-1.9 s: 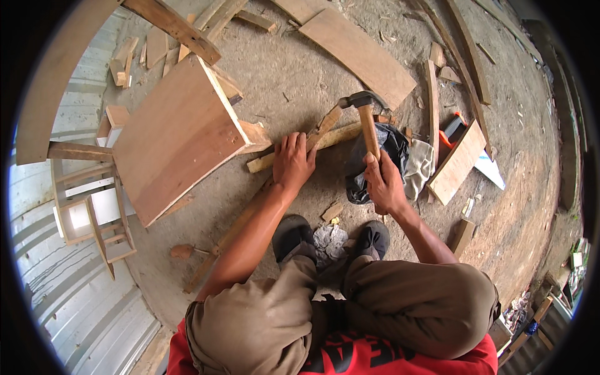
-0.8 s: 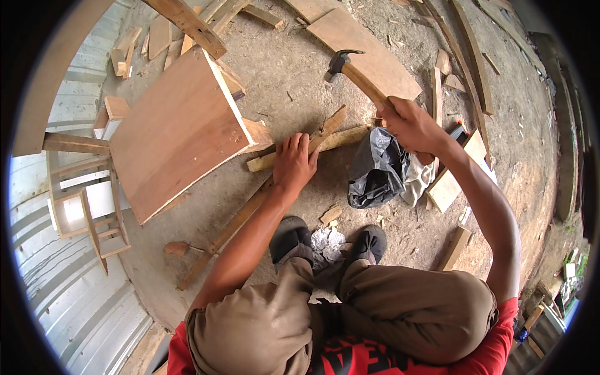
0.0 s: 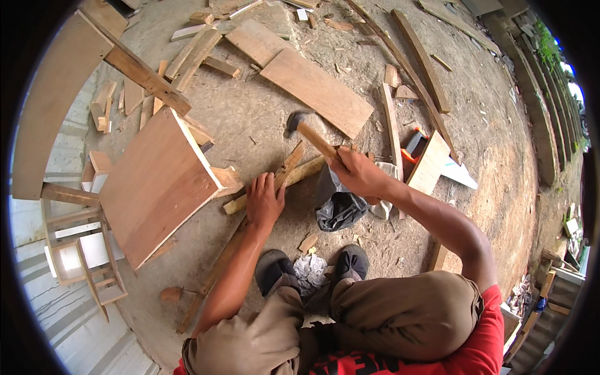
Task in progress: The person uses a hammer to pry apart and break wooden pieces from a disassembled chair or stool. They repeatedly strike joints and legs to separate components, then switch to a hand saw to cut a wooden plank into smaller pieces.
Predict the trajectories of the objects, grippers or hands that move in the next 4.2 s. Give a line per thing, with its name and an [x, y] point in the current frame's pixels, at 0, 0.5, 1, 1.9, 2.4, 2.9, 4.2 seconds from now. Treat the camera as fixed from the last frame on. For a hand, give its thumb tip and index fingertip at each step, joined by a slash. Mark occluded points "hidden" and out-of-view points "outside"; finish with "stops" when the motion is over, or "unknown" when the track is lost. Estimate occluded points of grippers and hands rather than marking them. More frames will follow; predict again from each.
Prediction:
claw hammer with wooden handle: [322, 145] [315, 140] [311, 124] [328, 136] [319, 139] [310, 124] [333, 133]
right hand: [327, 162]/[337, 171] [324, 152]/[335, 161] [321, 146]/[333, 152] [341, 159]/[343, 158] [336, 153]/[339, 157] [326, 139]/[331, 147] [340, 160]/[351, 166]

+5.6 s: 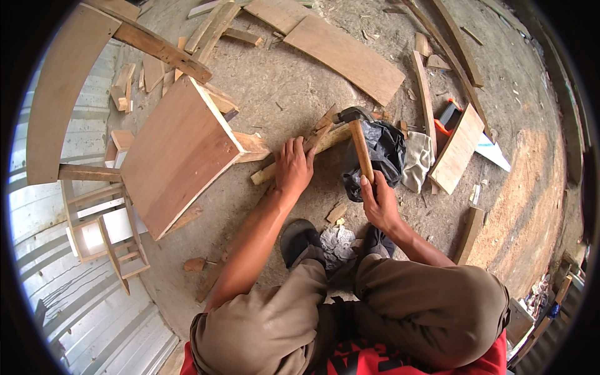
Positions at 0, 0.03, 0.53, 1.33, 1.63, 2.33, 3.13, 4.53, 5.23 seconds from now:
claw hammer with wooden handle: [362, 150] [363, 150] [363, 152] [364, 146] [361, 151] [374, 99] [369, 116] [359, 135] [352, 146]
right hand: [365, 177]/[367, 176] [364, 177]/[367, 176] [360, 180]/[360, 184] [365, 173]/[365, 181] [365, 176]/[366, 181] [385, 124]/[384, 137] [379, 144]/[382, 157] [370, 167]/[377, 161] [369, 174]/[376, 165]

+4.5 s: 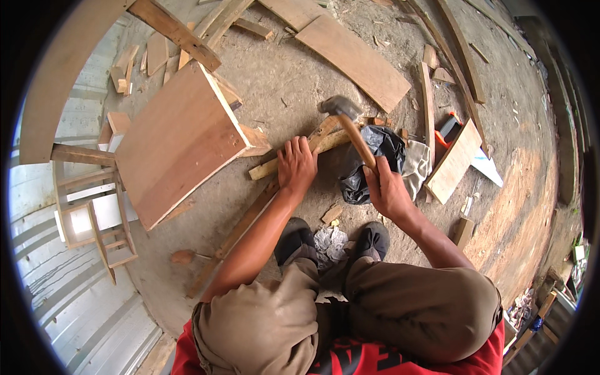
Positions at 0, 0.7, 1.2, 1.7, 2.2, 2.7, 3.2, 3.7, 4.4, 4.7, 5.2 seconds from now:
claw hammer with wooden handle: [357, 140] [348, 149] [345, 147] [344, 147] [405, 129] [391, 135] [369, 144] [390, 144] [399, 104] [391, 95] [387, 99]
long dark wooden stick with angled tip: [260, 204] [260, 204] [258, 203] [262, 193] [270, 171] [292, 167] [306, 157] [292, 172] [299, 155] [314, 156] [305, 158]
left hand: [316, 151]/[304, 141] [317, 149]/[304, 138] [314, 149]/[302, 138] [310, 144]/[297, 136] [308, 137]/[298, 132] [321, 118]/[328, 133] [327, 116]/[330, 135] [343, 137]/[325, 133] [327, 122]/[321, 125] [327, 154]/[317, 147] [300, 185]/[279, 178]
right hand: [366, 172]/[373, 166] [364, 178]/[371, 170] [361, 175]/[369, 167] [361, 175]/[370, 169] [410, 165]/[405, 159] [379, 175]/[393, 168] [354, 184]/[371, 176] [388, 201]/[394, 187] [385, 120]/[381, 113] [374, 98]/[376, 98] [384, 118]/[390, 117]

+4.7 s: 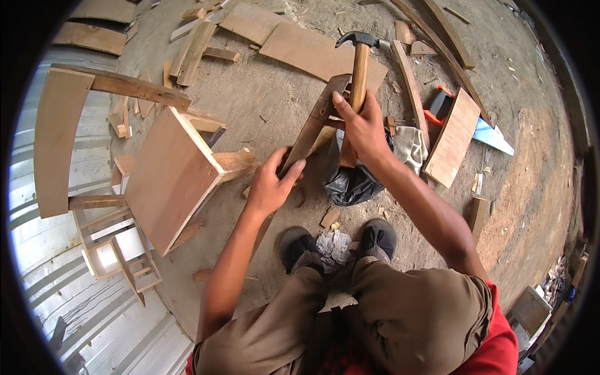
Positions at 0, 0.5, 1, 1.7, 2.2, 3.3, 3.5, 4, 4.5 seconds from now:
claw hammer with wooden handle: [358, 84] [365, 87] [440, 142] [447, 218] [443, 226] stops
long dark wooden stick with angled tip: [291, 167] [293, 167] [333, 170] [411, 151] [382, 135] [318, 131] [342, 129] [330, 131] [288, 161]
small pale rectangular plywood board: [453, 139] [453, 139] [453, 139] [453, 139] [452, 133] [482, 166] stops
blue hand saw with orange handle: [479, 129] [479, 129] [479, 129] [479, 129] [479, 129] [468, 106] [469, 117] stops
thick brown wooden beam: [452, 30] [452, 30] [452, 30] [452, 30] [452, 30] [452, 30] [452, 30] [452, 10] [438, 11]
left hand: [303, 161]/[296, 155] [292, 195]/[273, 191] [317, 191]/[312, 174] [395, 159]/[382, 168] [373, 138]/[359, 151] [320, 147]/[300, 141] [341, 147]/[321, 144] [320, 161]/[302, 160] [283, 196]/[269, 199]
right hand: [335, 93]/[342, 92] [361, 109]/[369, 106] [431, 158]/[443, 150] [451, 202]/[466, 195] [424, 140]/[466, 136] [433, 135]/[444, 125] [446, 159]/[450, 154] [453, 54]/[468, 49] [450, 51]/[462, 48]

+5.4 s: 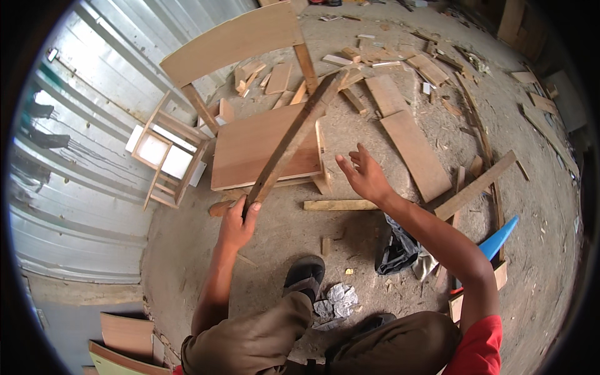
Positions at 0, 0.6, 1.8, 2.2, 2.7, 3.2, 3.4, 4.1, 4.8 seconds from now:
long dark wooden stick with angled tip: [262, 187] [255, 185] [321, 174] [319, 199] [332, 202] [349, 206] [359, 197] [380, 193] [372, 190]
blue hand saw with orange handle: [487, 248] [487, 248] [487, 248] [487, 248] [487, 248] [487, 248] [487, 248] [483, 256] [508, 264]
thick brown wooden beam: [476, 187] [476, 187] [447, 162] [407, 184] [413, 184] stops
wooden chair with plywood seat and backrest: [265, 147] [260, 125] [269, 121] stops
black plastic bag: [398, 247] [398, 247] [398, 247] [398, 247] [390, 237] [438, 252] [471, 243] [492, 238] [492, 238]
left hand: [260, 204]/[253, 209] [246, 206]/[241, 211] [312, 189]/[299, 194] [323, 203]/[305, 207] [323, 210]/[312, 200] [397, 220]/[396, 203] [382, 191]/[380, 169] [401, 191]/[401, 174] [403, 192]/[407, 170]
right hand: [336, 160]/[363, 148] [300, 81]/[307, 92] [448, 196]/[464, 181] [428, 204]/[430, 182] [383, 253]/[398, 229] [467, 248]/[468, 239] [496, 232]/[494, 227] [452, 264]/[462, 264] [480, 286]/[483, 288]

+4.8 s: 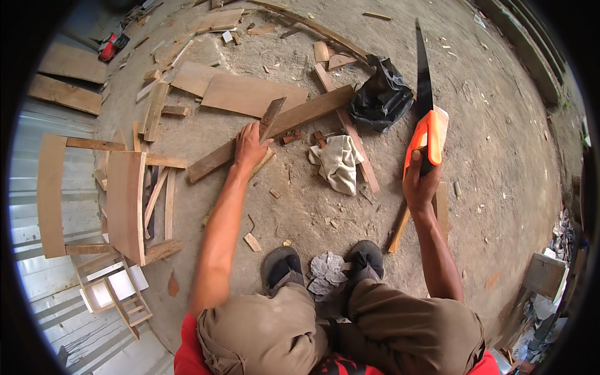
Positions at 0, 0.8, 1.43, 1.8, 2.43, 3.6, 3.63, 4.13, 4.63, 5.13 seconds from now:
long dark wooden stick with angled tip: [240, 169] [228, 209] [226, 217] [235, 201] [226, 202] [243, 206] [242, 206] [243, 203] [238, 206] [243, 203]
blue hand saw with orange handle: [426, 105] [328, 151] [304, 161] [310, 165] [278, 73] [312, 167] [312, 165] [314, 166] [300, 160] [322, 166]
thick brown wooden beam: [273, 127] [279, 161] stops
left hand: [271, 140]/[257, 121] [270, 159]/[258, 148] [266, 170]/[252, 159] [276, 138]/[273, 148] [273, 139]/[268, 144] [270, 147]/[277, 158] [269, 148]/[276, 158] [268, 146]/[275, 158] [281, 149]/[278, 156] [283, 150]/[281, 155]
right hand: [413, 151]/[420, 150] [355, 190]/[358, 194] [331, 197]/[336, 198] [339, 203]/[346, 203] [325, 122]/[330, 123] [347, 210]/[371, 223] [348, 208]/[371, 222] [350, 208]/[373, 223] [334, 202]/[357, 215] [358, 207]/[381, 219]

